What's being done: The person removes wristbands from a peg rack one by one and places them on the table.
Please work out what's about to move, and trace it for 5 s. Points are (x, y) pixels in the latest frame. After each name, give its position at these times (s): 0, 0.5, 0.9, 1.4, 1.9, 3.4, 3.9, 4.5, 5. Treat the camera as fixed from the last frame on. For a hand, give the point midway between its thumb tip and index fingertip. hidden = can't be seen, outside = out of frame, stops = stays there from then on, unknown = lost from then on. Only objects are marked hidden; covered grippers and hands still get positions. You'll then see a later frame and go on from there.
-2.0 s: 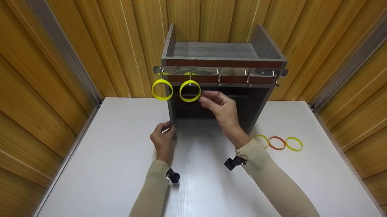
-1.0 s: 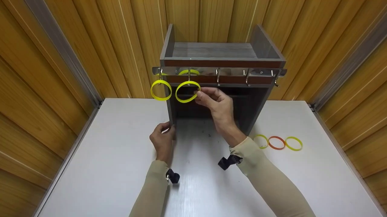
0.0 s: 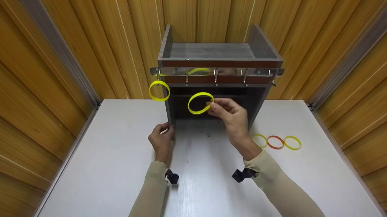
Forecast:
yellow wristband: (201, 103) (215, 113) (230, 120) (249, 125) (265, 131) (293, 151) (294, 154) stops
right hand: (215, 106) (229, 116) (244, 123) (263, 129) (279, 135) (307, 154) (308, 158) (310, 160) (310, 156)

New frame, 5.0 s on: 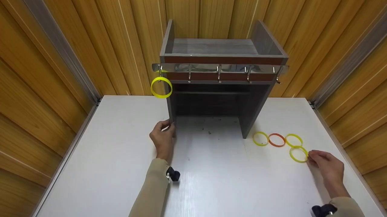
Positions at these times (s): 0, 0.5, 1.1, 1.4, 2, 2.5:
right hand: (312, 154) (311, 138) (286, 122) (267, 116) (233, 109) (214, 99)

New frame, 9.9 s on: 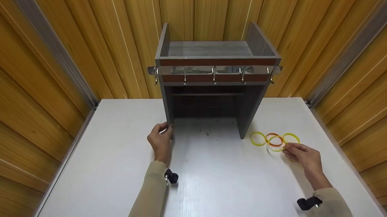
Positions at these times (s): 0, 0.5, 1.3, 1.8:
yellow wristband: (276, 143) (279, 150) stops
right hand: (289, 147) (290, 155) (298, 156) (301, 160)

